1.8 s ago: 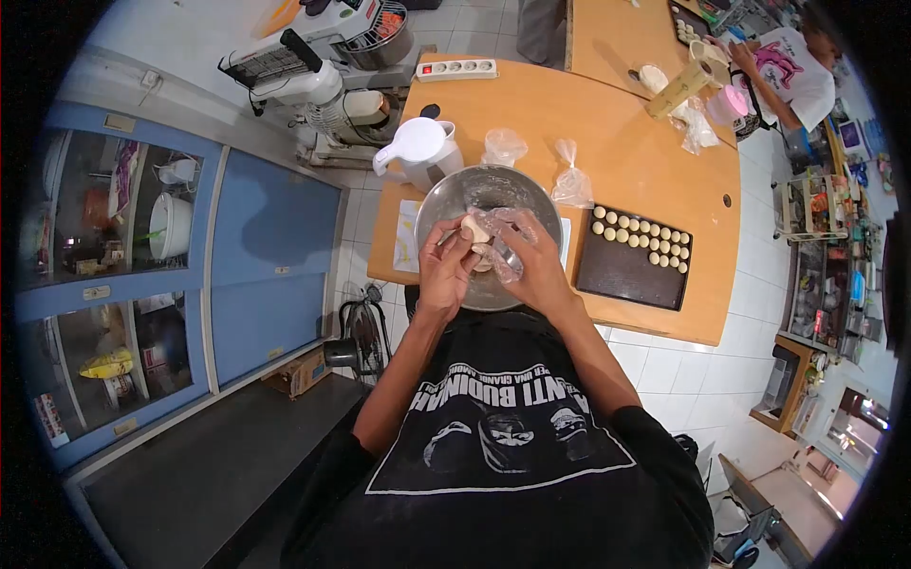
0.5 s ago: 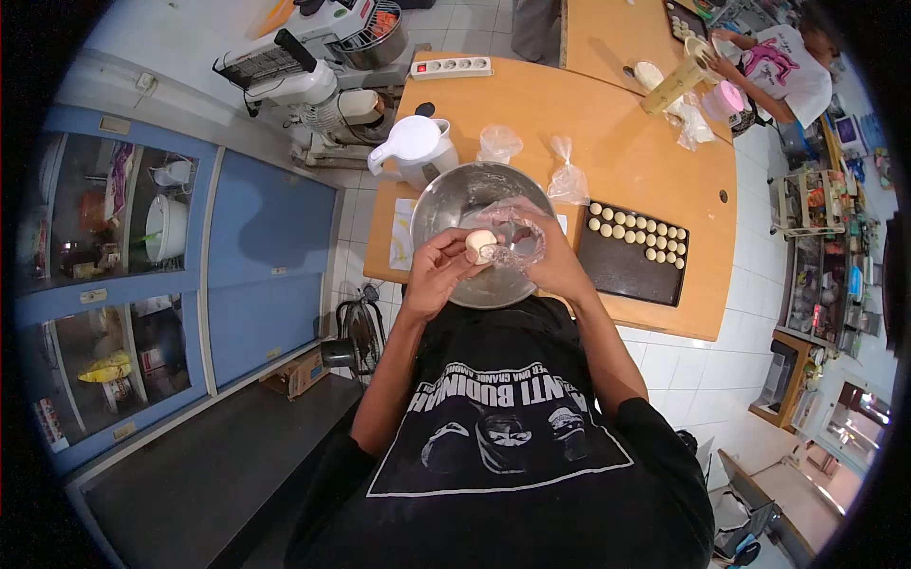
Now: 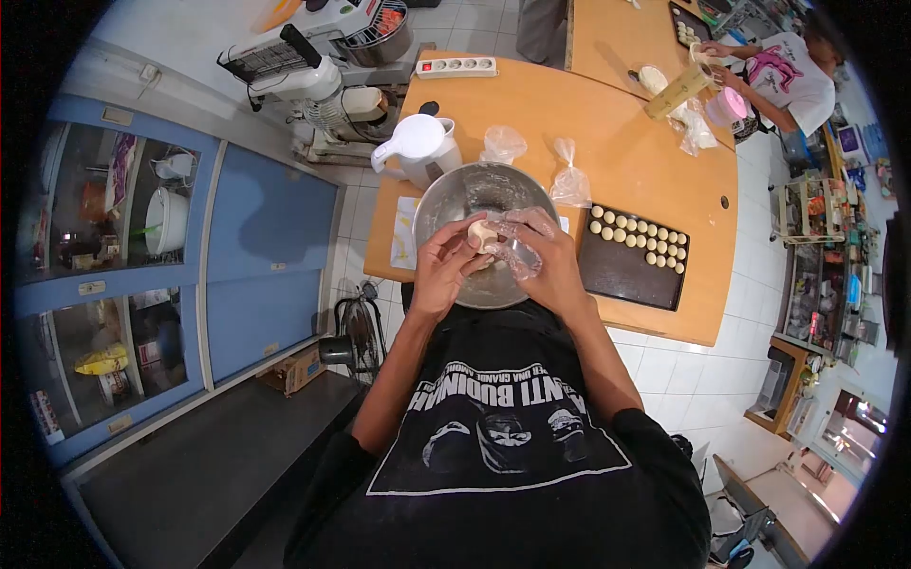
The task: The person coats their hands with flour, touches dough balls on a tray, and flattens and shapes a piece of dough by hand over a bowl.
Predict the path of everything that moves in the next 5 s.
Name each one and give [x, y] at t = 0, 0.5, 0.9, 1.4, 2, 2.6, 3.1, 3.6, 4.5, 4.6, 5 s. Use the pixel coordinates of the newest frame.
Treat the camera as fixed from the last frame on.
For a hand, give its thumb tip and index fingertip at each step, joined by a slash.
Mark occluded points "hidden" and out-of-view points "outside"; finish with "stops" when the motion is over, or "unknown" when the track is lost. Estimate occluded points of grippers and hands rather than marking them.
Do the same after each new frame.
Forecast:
small piece of pale dough: [483, 235] [480, 238] [475, 243] [476, 248] [478, 245] [481, 252] [475, 245] [470, 252] [471, 240] stops
left hand: [474, 238]/[480, 215] [475, 245]/[476, 219] [471, 246]/[476, 226] [470, 245]/[479, 233] [479, 254]/[477, 229] [469, 243]/[486, 241] [472, 253]/[472, 229] [454, 240]/[474, 237] [477, 250]/[472, 226] [473, 247]/[468, 225] [461, 239]/[470, 219]
right hand: [506, 255]/[499, 230] [500, 252]/[500, 229] [496, 253]/[492, 231] [501, 262]/[492, 233] [502, 258]/[500, 232] [508, 266]/[498, 241] [500, 262]/[498, 234] [501, 266]/[496, 236] [495, 258]/[496, 237] [492, 258]/[497, 236] [483, 266]/[487, 227]

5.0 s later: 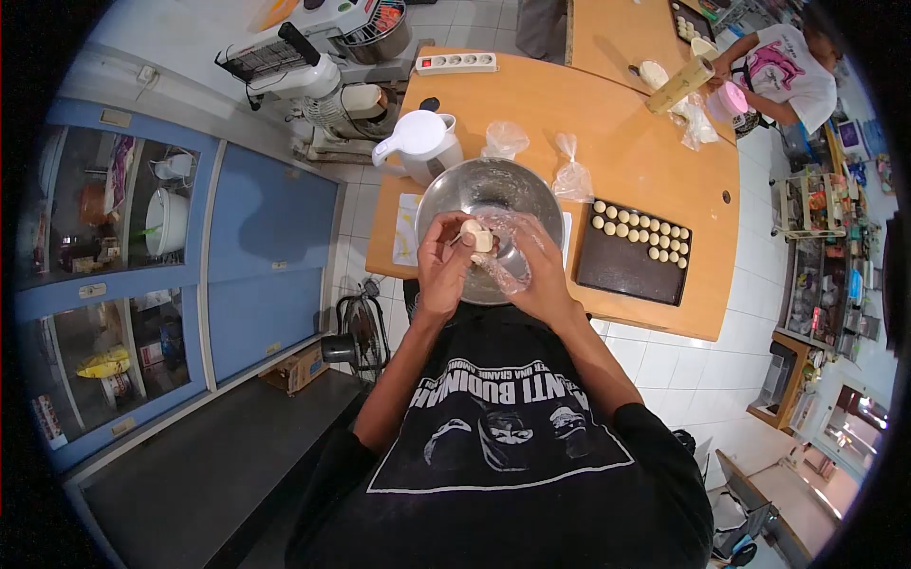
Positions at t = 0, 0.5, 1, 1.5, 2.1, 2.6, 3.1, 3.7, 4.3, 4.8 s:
small piece of pale dough: [475, 235] [455, 261] [470, 271] [487, 282] [486, 274] [460, 243] [461, 242] [469, 235] stops
left hand: [463, 235]/[472, 215] [423, 199]/[482, 173] [421, 205]/[491, 174] [420, 207]/[496, 173] [423, 200]/[496, 174] [413, 182]/[495, 166] [416, 201]/[483, 168] [412, 196]/[475, 174] [473, 239]/[471, 211] [480, 254]/[476, 217]
right hand: [486, 262]/[490, 223] [475, 261]/[475, 209] [433, 201]/[455, 137] [445, 194]/[473, 137] [451, 180]/[459, 145] [469, 239]/[453, 213] [477, 265]/[455, 225] [489, 258]/[475, 226] [490, 244]/[491, 220] [486, 248]/[488, 231]

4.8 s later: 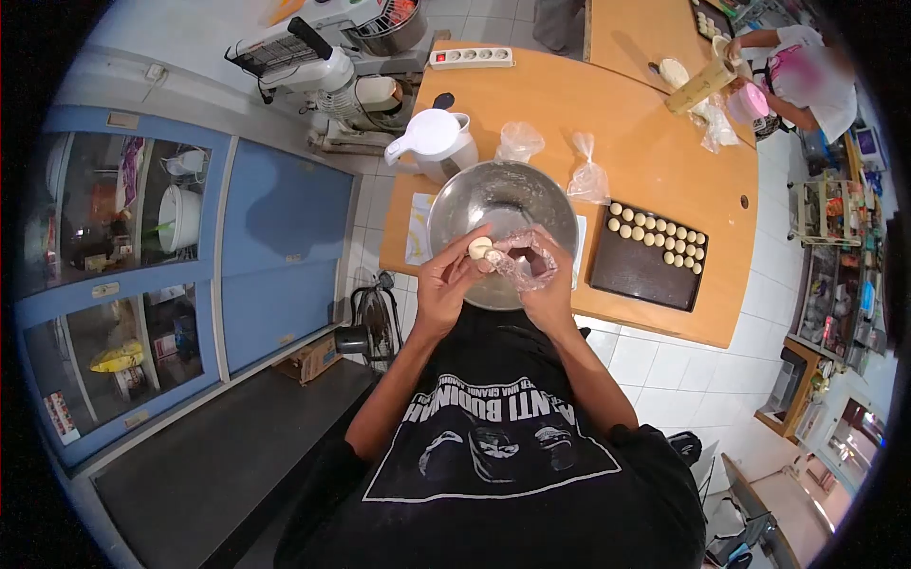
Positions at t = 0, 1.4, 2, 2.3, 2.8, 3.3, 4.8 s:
small piece of pale dough: [481, 250] [453, 236] [462, 234] [469, 230] [463, 237] [469, 220] [464, 212]
left hand: [490, 267]/[487, 227] [449, 235]/[463, 223] [458, 231]/[470, 223] [465, 228]/[476, 216] [460, 236]/[475, 223] [455, 220]/[471, 206] [455, 213]/[470, 196]
right hand: [496, 261]/[498, 243] [471, 236]/[466, 218] [481, 239]/[477, 219] [491, 240]/[486, 221] [488, 251]/[481, 226] [474, 254]/[475, 228] [471, 251]/[469, 230]

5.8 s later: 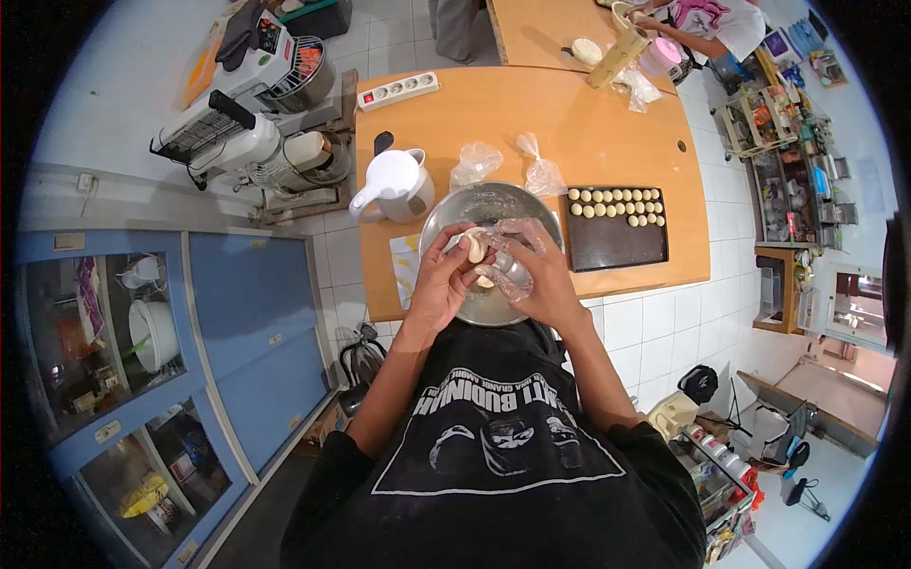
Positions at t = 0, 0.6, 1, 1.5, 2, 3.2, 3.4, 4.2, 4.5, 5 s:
small piece of pale dough: [474, 246] [470, 248] [471, 244] [471, 249] [479, 260] [474, 259] [473, 259] [466, 271] [470, 276] [477, 271]
left hand: [460, 239]/[470, 225] [459, 241]/[466, 228] [463, 241]/[465, 231] [461, 244]/[469, 232] [470, 255]/[477, 238] [467, 255]/[470, 244] [463, 255]/[468, 244] [453, 267]/[461, 252] [462, 274]/[469, 256] [468, 268]/[484, 254]
right hand: [491, 272]/[491, 240] [492, 267]/[493, 242] [495, 270]/[493, 246] [496, 273]/[493, 236] [506, 274]/[495, 249] [502, 277]/[491, 254] [495, 272]/[494, 252] [489, 283]/[484, 252] [497, 289]/[485, 265] [504, 286]/[497, 265]

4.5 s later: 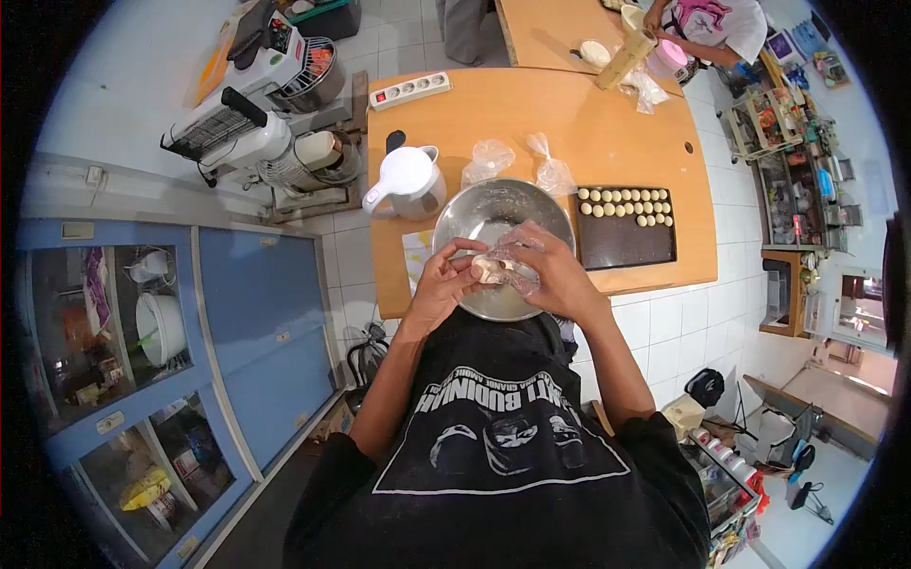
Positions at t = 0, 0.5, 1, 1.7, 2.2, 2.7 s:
left hand: [477, 266]/[483, 249] [483, 259]/[498, 247] [486, 261]/[503, 245] [480, 252]/[500, 244] [474, 249]/[492, 240] [486, 256]/[486, 233]

